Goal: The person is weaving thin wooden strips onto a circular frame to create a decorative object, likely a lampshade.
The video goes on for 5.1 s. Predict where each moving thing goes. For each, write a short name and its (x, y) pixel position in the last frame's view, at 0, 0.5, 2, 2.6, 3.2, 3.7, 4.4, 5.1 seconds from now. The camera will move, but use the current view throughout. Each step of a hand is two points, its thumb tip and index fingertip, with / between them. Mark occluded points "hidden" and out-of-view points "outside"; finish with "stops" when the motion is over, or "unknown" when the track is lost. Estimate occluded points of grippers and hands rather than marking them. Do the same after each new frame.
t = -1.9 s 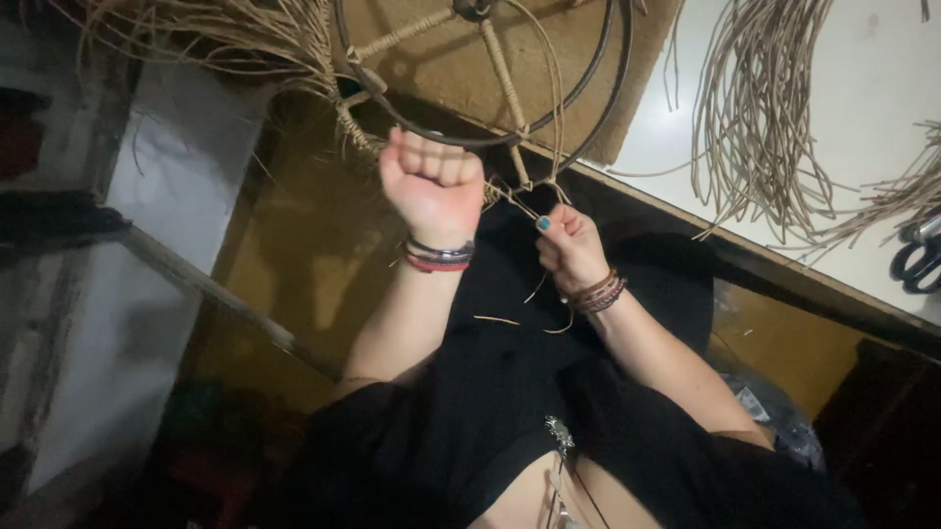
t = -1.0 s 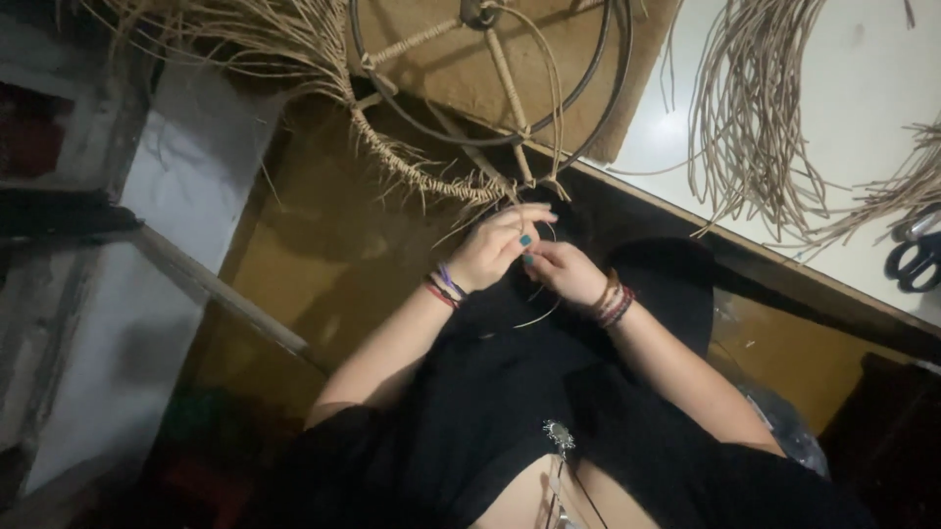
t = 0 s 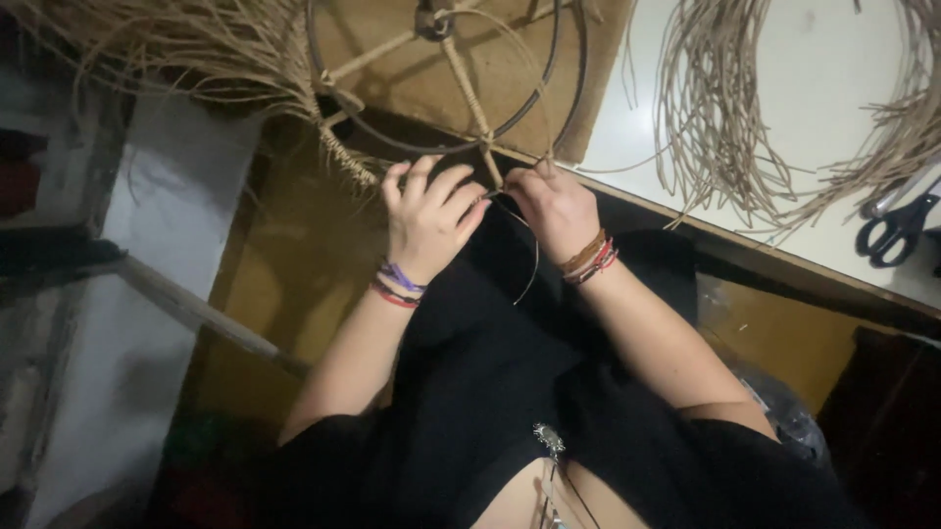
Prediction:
thin tan weaving strip: hidden hidden (655, 324) (645, 368) (640, 300) (651, 301) (628, 297) (567, 296)
left hand: (485, 195)/(480, 190) (620, 244)/(622, 241) (582, 196)/(594, 225) (545, 183)/(567, 202) (658, 257)/(694, 262) (505, 160)/(524, 185) (494, 186)/(524, 189) (441, 256)/(454, 263)
right hand: (509, 188)/(509, 178) (704, 130)/(703, 101) (729, 266)/(708, 294) (728, 316)/(713, 317) (638, 294)/(630, 288) (663, 308)/(642, 311) (624, 302)/(620, 304) (610, 302)/(571, 284)

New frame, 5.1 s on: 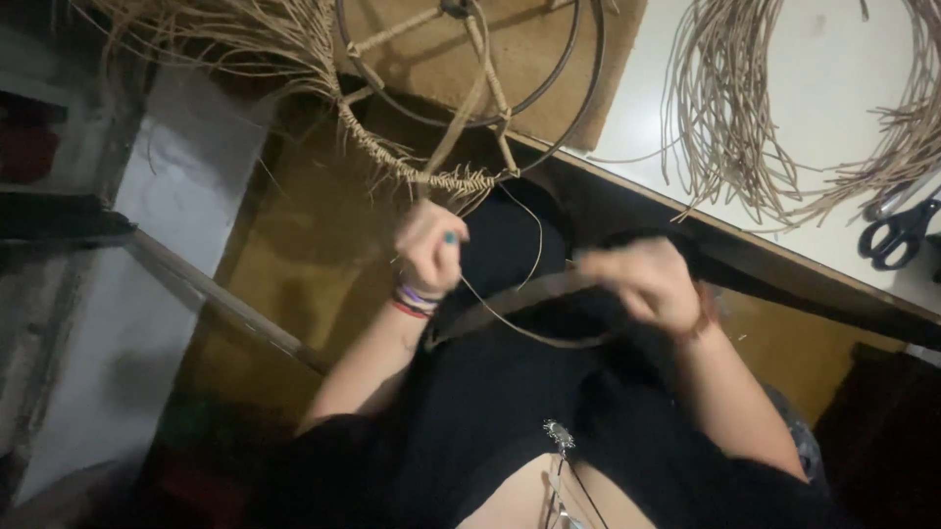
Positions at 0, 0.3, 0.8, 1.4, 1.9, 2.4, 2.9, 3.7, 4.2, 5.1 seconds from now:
thin tan weaving strip: (576, 276) (495, 166) (509, 179) (524, 200) (541, 209) (539, 229) (515, 223) (510, 193) (505, 210) hidden
left hand: (454, 233)/(465, 243) (516, 233)/(508, 180) (512, 192)/(509, 184) (505, 206)/(514, 205) (537, 169)/(549, 149) (545, 224)/(551, 192) (499, 250)/(503, 192) (383, 119)/(397, 160) (512, 235)/(510, 258) (498, 263)/(502, 247)
right hand: (619, 282)/(581, 265) (513, 173)/(506, 165) (503, 185)/(499, 163) (527, 223)/(529, 219) (517, 227)/(520, 230) (522, 228)/(521, 239) (522, 215)/(512, 225) (530, 208)/(533, 215) (521, 210)/(508, 215) (776, 54)/(761, 30)

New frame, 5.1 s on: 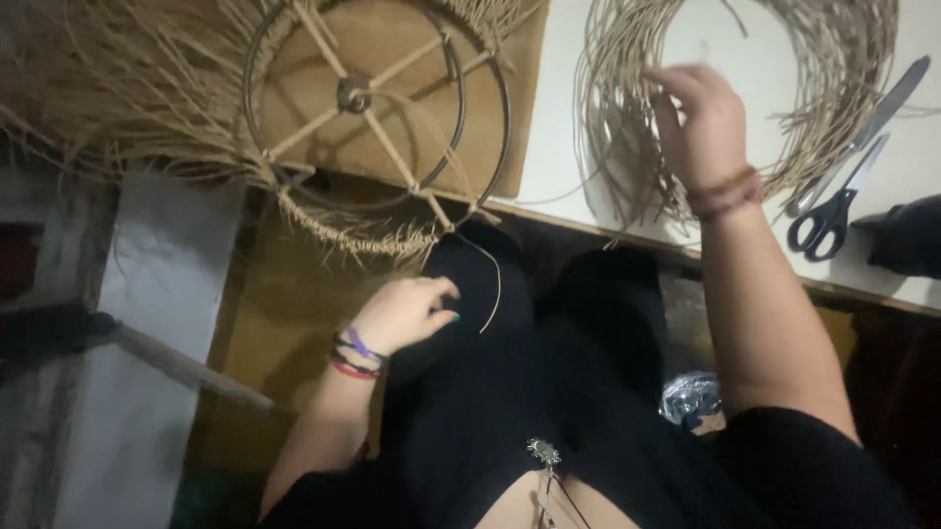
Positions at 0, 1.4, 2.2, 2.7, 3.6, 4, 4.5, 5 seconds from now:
thin tan weaving strip: hidden (710, 192) (637, 282) (612, 302) (581, 318) (573, 314) (585, 301) (580, 307)
left hand: (452, 315)/(455, 298) (646, 132)/(668, 100) (596, 250)/(628, 232) (552, 273)/(573, 286) (557, 283)/(578, 279) (572, 297)/(596, 298) (544, 258)/(564, 272) (525, 193)/(540, 200)
right hand: (661, 93)/(643, 74) (754, 156)/(727, 158) (686, 279)/(664, 278) (665, 327)/(642, 320) (586, 328)/(583, 326) (577, 318)/(571, 321) (604, 306)/(590, 310) (599, 341)/(591, 346)

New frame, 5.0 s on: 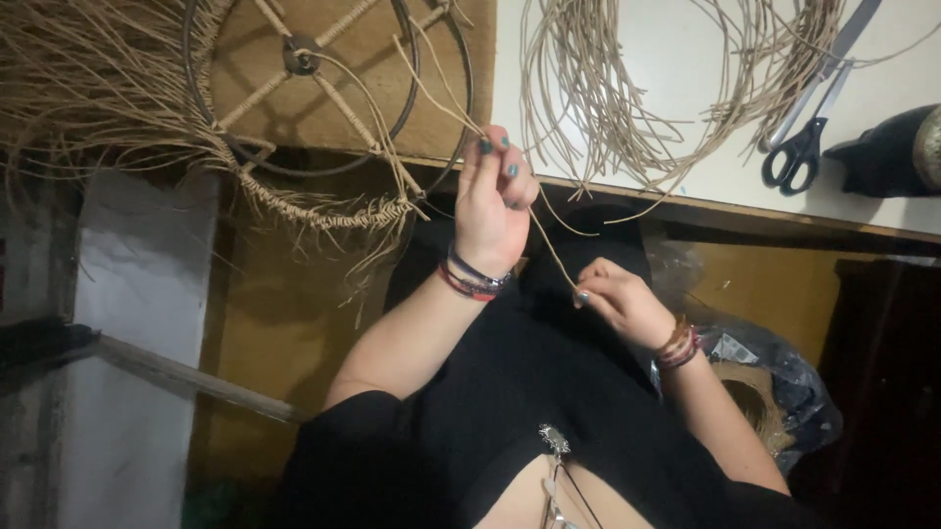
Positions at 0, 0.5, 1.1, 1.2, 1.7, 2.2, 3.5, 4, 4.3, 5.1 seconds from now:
thin tan weaving strip: (556, 257) (543, 257) (579, 296) (557, 321) (436, 222) (394, 191) (423, 232) (414, 248) (425, 217) (442, 223)
left hand: (486, 140)/(501, 146) (471, 154)/(490, 163) (434, 175)/(472, 141) (432, 158)/(478, 95) (434, 244)/(427, 206) (445, 224)/(434, 208) (356, 209)/(374, 183) (358, 241)/(405, 263) (305, 180)/(325, 215) (458, 259)/(461, 264)
right hand: (580, 293)/(573, 299) (569, 288)/(567, 294) (595, 291)/(586, 284) (572, 310)/(560, 303) (451, 227)/(432, 213) (419, 203)/(396, 189) (440, 233)/(433, 232) (429, 241)/(416, 239) (452, 221)/(460, 228) (463, 251)/(455, 257)

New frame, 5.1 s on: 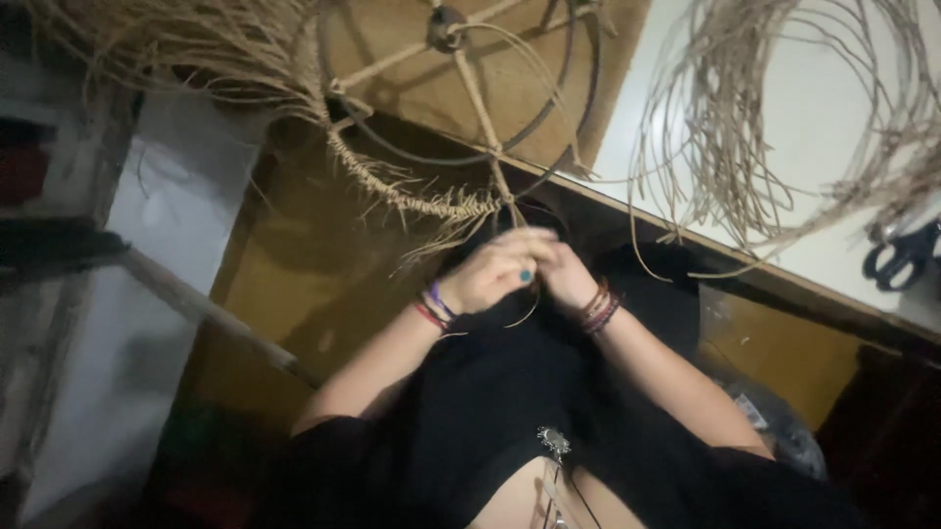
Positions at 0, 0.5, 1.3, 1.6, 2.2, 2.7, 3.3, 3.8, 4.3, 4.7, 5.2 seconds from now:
thin tan weaving strip: hidden hidden (821, 171) (741, 245) (847, 281) (786, 307) (768, 323) (703, 342) (683, 341) (689, 318) (643, 315)
left hand: (537, 274)/(533, 277) (493, 281)/(490, 274) (689, 168)/(727, 151) (713, 127)/(735, 115) (797, 106)/(830, 110) (729, 143)/(756, 137) (636, 86)/(644, 120) (653, 219)/(677, 206) (647, 250)/(684, 248) (581, 176)/(605, 182) (554, 146)/(577, 153)
right hand: (524, 257)/(515, 261) (693, 176)/(682, 159) (806, 160)/(763, 154) (787, 239)/(755, 216) (832, 296)/(807, 281) (820, 282)/(801, 273) (744, 329)/(735, 325) (700, 342)/(699, 337) (681, 339)/(678, 334) (700, 328)/(677, 326) (643, 333)/(637, 332)

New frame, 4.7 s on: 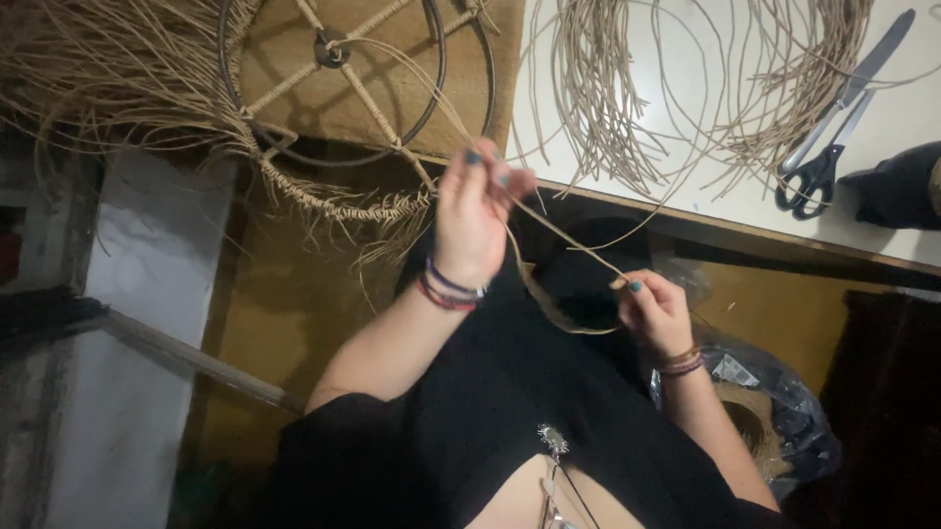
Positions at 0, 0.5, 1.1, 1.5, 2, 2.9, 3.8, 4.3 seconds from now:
thin tan weaving strip: (610, 269) (571, 276) (529, 259) (428, 185) (399, 184) (425, 186) (425, 189) (445, 235)
left hand: (473, 153)/(494, 153) (439, 129)/(460, 131) (464, 243)/(433, 190) (453, 229)/(447, 216) (467, 217)/(459, 210) (475, 234)/(460, 208) (468, 223)/(461, 213) (430, 244)/(437, 240)
right hand: (635, 281)/(616, 285) (590, 299)/(587, 300) (551, 261)/(534, 256) (443, 196)/(432, 182) (416, 201)/(403, 186) (433, 187)/(420, 185) (423, 204)/(414, 165) (461, 238)/(443, 245)

